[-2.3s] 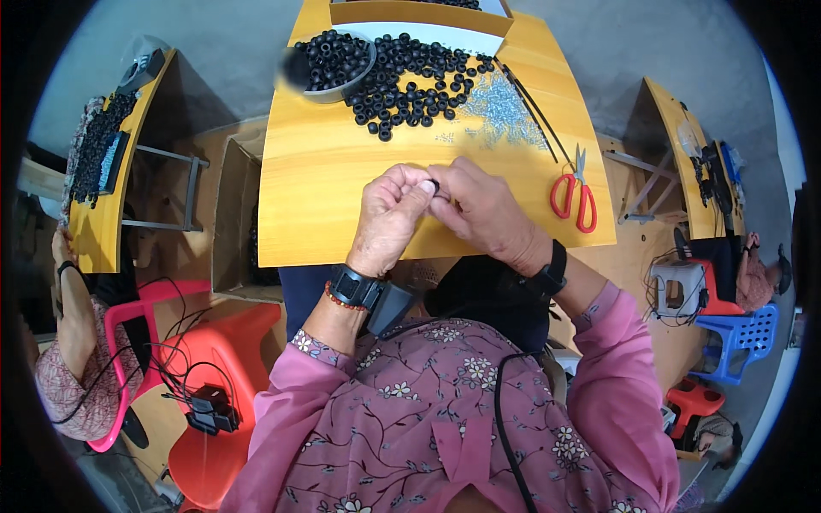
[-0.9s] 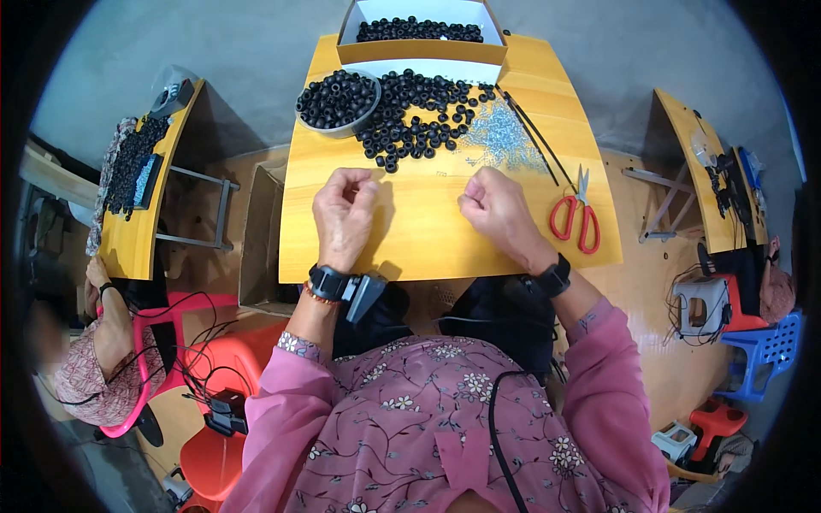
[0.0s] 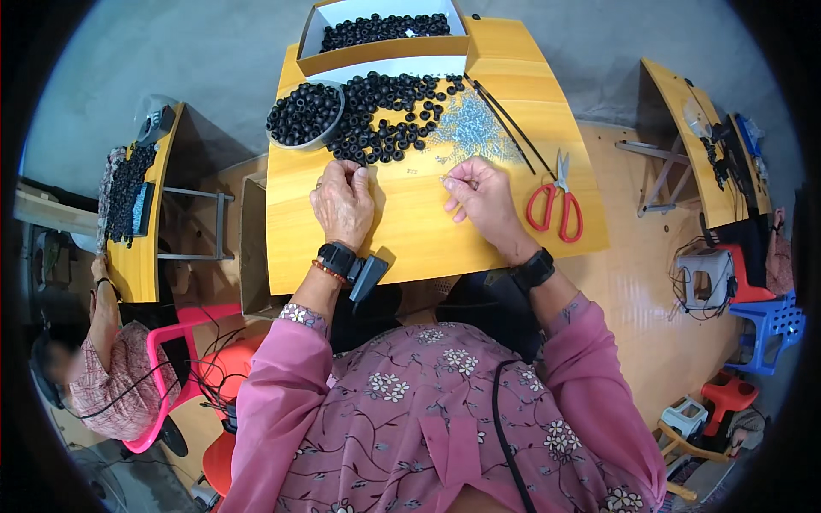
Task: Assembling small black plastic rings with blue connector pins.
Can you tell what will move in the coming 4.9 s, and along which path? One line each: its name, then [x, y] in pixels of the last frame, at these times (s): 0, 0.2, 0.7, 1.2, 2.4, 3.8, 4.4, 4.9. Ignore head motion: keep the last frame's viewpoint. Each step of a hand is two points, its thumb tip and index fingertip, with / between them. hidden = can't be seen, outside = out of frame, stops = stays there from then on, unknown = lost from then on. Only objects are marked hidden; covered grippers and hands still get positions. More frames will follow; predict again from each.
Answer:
small bluish spring pin: [444, 180] [445, 178] [430, 181] [412, 172] [382, 179] [391, 184] stops
left hand: [362, 170]/[355, 172] [358, 168]/[350, 170] [363, 168]/[358, 169] [363, 173]/[364, 171] [381, 185]/[375, 187] [390, 193]/[384, 191] stops
right hand: [447, 183]/[451, 181] [451, 178]/[453, 175] [438, 177]/[434, 171] [423, 171]/[418, 176] [388, 176]/[385, 178] [391, 172]/[395, 185] [397, 175]/[396, 181] [396, 176]/[400, 190]

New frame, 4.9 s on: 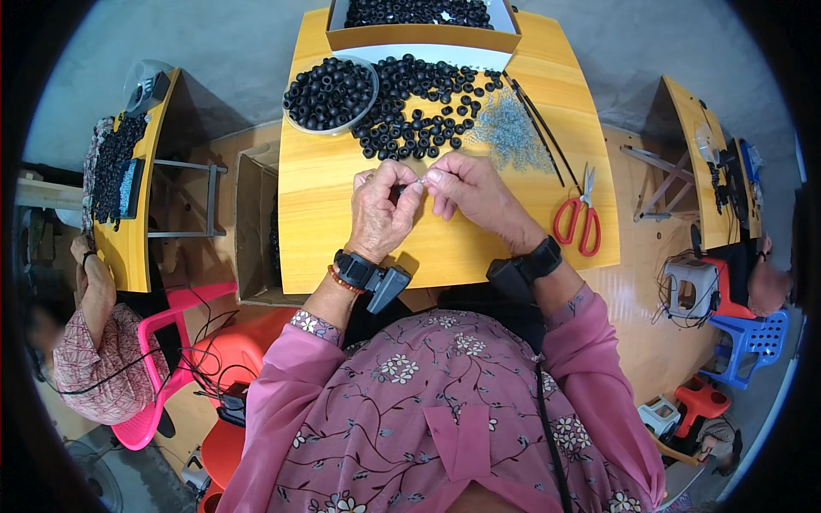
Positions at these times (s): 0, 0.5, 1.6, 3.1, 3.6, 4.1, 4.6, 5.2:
small black plastic plug: [396, 192] [396, 188] [402, 173] [418, 195] [416, 194] [410, 193] [392, 191] [397, 195]
small bluish spring pin: [422, 181] [463, 172] [445, 197] [420, 193] [418, 193] [410, 191] [392, 189] [397, 193]
left hand: [418, 187]/[409, 184] [419, 181]/[413, 184] [410, 179]/[405, 167] [425, 204]/[413, 186] [422, 201]/[411, 192] [417, 202]/[408, 187] [400, 199]/[390, 185] [403, 200]/[397, 187]
right hand: [431, 175]/[431, 189] [469, 170]/[468, 178] [452, 206]/[451, 202] [428, 191]/[428, 189] [435, 201]/[427, 192] [444, 172]/[438, 162] [441, 122]/[431, 110] [412, 127]/[402, 121]

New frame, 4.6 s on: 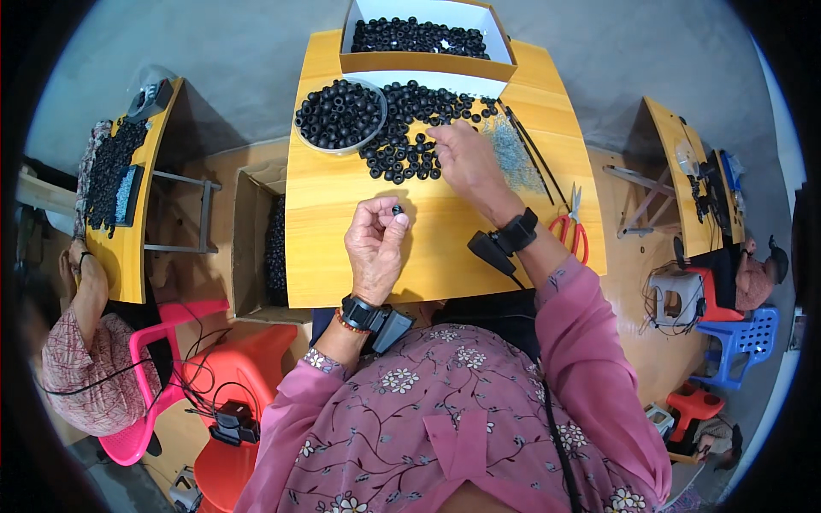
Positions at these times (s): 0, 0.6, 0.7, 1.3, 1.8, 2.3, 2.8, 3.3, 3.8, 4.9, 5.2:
small black plastic plug: [398, 209] [402, 213] [403, 212] [401, 212] [400, 211] [418, 214] [432, 225] [432, 228] stops
black plastic ring: hidden hidden hidden hidden [438, 178] [453, 225] [458, 221] [442, 222] [440, 224] [435, 230] [433, 231]
small bluish spring pin: [398, 208] [402, 211] [403, 210] [401, 210] [400, 210] [419, 212] [432, 224] [433, 225] hidden hidden hidden
left hand: [405, 217]/[396, 204] [408, 218]/[402, 205] [409, 218]/[403, 205] [407, 216]/[402, 204] [406, 215]/[398, 203] [421, 219]/[417, 207] [434, 232]/[427, 217] [436, 236]/[427, 219] [436, 236]/[429, 221] stops
right hand: [443, 145]/[434, 133] [416, 149]/[406, 143] [413, 147]/[406, 144] [414, 146]/[413, 150] [447, 181]/[443, 174] [459, 226]/[449, 217] [463, 221]/[452, 215] [450, 216]/[442, 215] [449, 222]/[440, 215] [444, 230]/[442, 224] [442, 232]/[441, 227]

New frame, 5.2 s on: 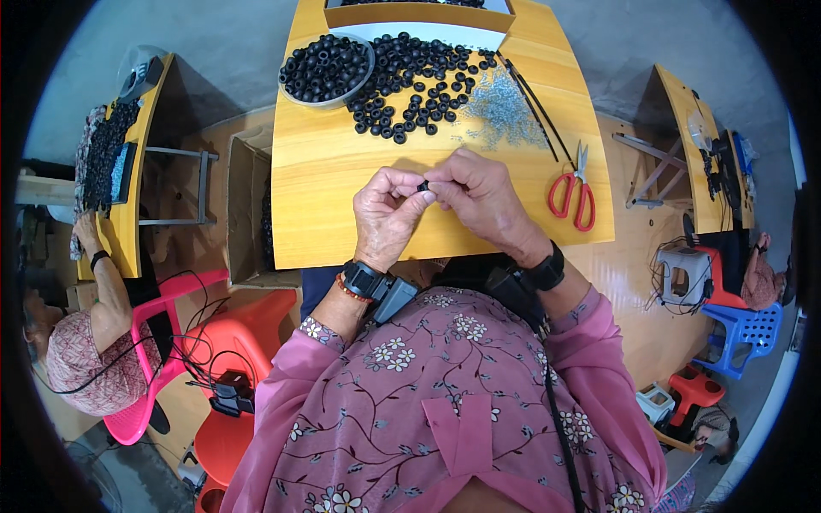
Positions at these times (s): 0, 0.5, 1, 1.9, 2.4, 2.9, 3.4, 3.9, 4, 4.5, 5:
left hand: [431, 194]/[419, 180] [430, 191]/[414, 179] [429, 192]/[421, 183] [423, 187]/[412, 183] stops
right hand: [434, 186]/[432, 180] [428, 183]/[424, 181] [433, 185]/[429, 183] [432, 188]/[425, 182] [434, 188]/[418, 172] [428, 200]/[415, 174] [433, 191]/[411, 172] [432, 183]/[421, 173] [431, 183]/[422, 173] [431, 184]/[420, 177] [434, 194]/[422, 184]

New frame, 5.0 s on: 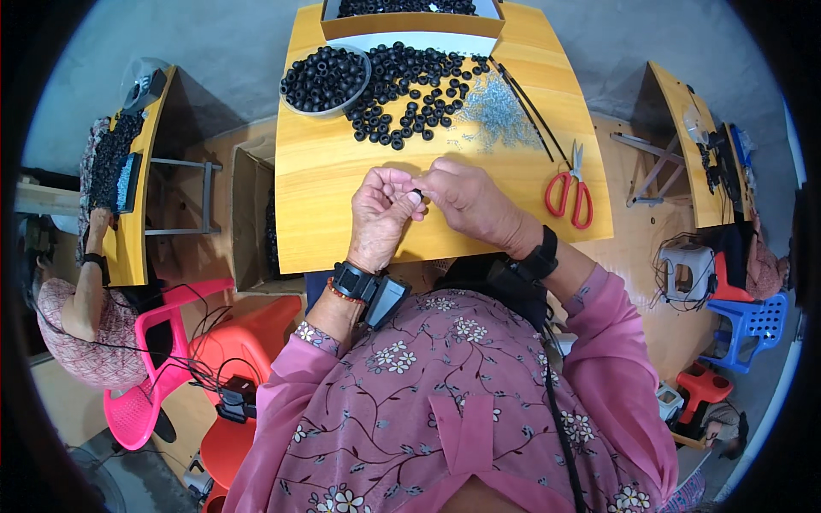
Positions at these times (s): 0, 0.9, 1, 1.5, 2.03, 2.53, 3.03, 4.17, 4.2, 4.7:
small black plastic plug: [417, 194] [418, 193] [416, 191] [414, 189] [418, 192] [424, 191] [425, 195] [410, 179] [407, 178] [209, 205]
black plastic ring: [417, 194] [418, 193] [416, 191] [415, 189] [418, 192] [424, 191] [426, 195] [410, 181] [408, 180] [209, 205]
left hand: [416, 193]/[407, 179] [414, 187]/[401, 169] [411, 187]/[399, 170] [407, 185]/[395, 167] [409, 186]/[394, 168] [417, 186]/[422, 193] [417, 186]/[424, 195] [398, 177]/[410, 185] [395, 177]/[407, 183] [205, 207]/[215, 203]
right hand: [432, 197]/[420, 188] [433, 194]/[408, 180] [432, 195]/[410, 181] [414, 210]/[418, 188] [417, 205]/[428, 192] [422, 205]/[439, 193] [423, 206]/[439, 196] [429, 199]/[428, 178] [432, 200]/[431, 178] [445, 203]/[445, 196]

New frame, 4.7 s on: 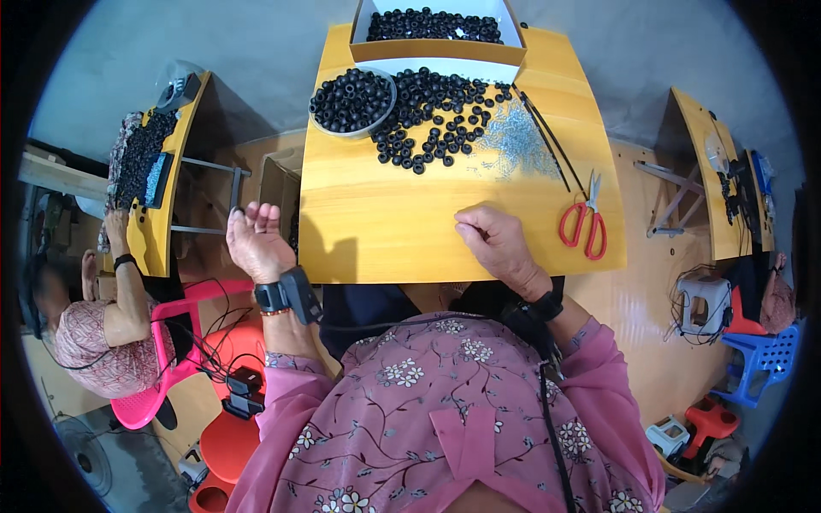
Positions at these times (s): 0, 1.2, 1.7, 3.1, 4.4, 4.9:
pile of loose black rings: [431, 115] [431, 115] [431, 115] [408, 121] [422, 125] [422, 127]
left hand: [232, 213]/[242, 209] [325, 122]/[325, 110] [315, 126]/[310, 114] [408, 172]/[375, 133] [426, 173]/[390, 129] unknown
right hand: [462, 228]/[461, 221] [460, 230]/[460, 224] [461, 228]/[460, 223] [406, 128]/[407, 108] [495, 102]/[506, 95] [493, 95]/[487, 82]

